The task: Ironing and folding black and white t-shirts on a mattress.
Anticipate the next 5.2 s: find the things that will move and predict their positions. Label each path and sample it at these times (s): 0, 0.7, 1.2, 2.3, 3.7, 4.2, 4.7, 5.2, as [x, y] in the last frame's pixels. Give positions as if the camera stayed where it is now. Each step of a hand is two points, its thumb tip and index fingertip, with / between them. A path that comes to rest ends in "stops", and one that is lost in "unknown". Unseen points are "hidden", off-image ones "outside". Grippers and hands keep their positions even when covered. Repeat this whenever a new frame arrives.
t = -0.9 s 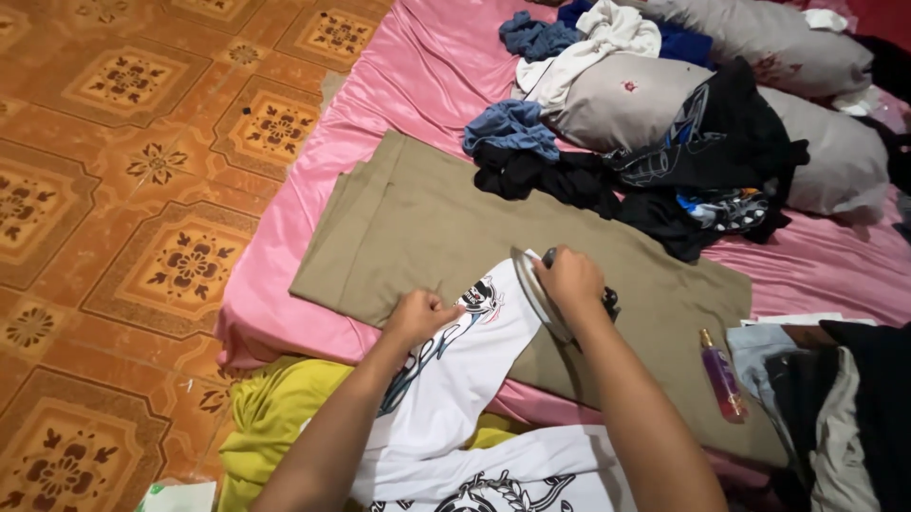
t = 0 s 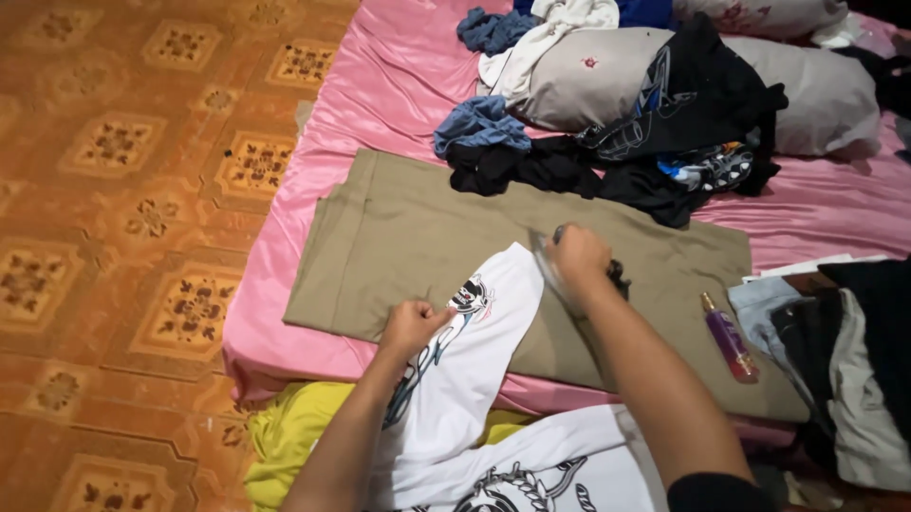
clothes iron: [569, 273] [710, 263] [727, 270] [688, 288] stops
white printed long-sleeve t-shirt: [477, 462] [487, 470] [494, 479] [470, 498] outside [449, 359] [444, 362] [440, 360]
left hand: [453, 313]/[428, 333] [445, 314]/[417, 333] [446, 313]/[419, 333] [409, 229]/[414, 221] [78, 133]/[57, 87] [311, 45]/[295, 9] [327, 370]/[270, 353] [268, 368]/[267, 369]
right hand: [546, 239]/[563, 241] [707, 267]/[714, 273] [707, 257]/[749, 254] [584, 429]/[585, 403] [781, 417]/[769, 407] [667, 229]/[674, 215] [622, 395]/[660, 387] [675, 410]/[681, 401]

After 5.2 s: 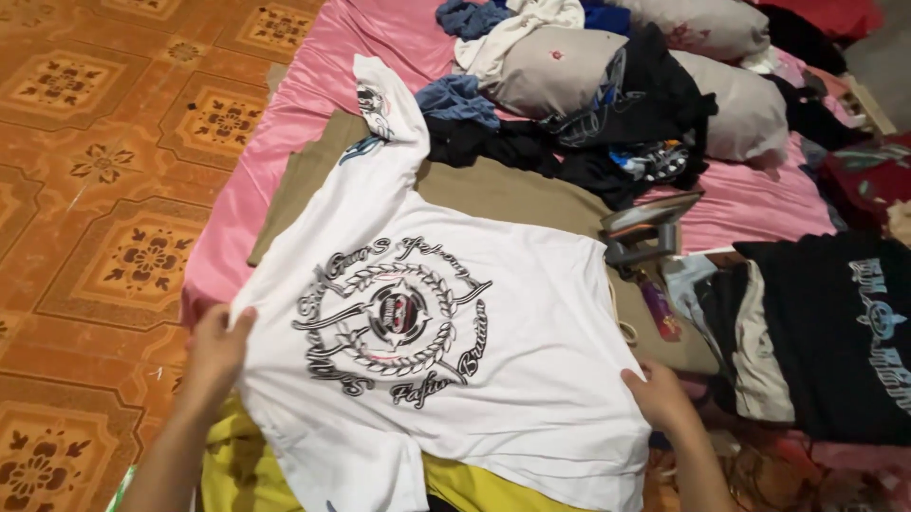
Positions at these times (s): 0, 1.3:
purple spray bottle: [659, 307] [638, 328]
left hand: [251, 310]/[248, 314] [592, 439]/[612, 412]
right hand: [624, 371]/[629, 366] [626, 309]/[624, 302]

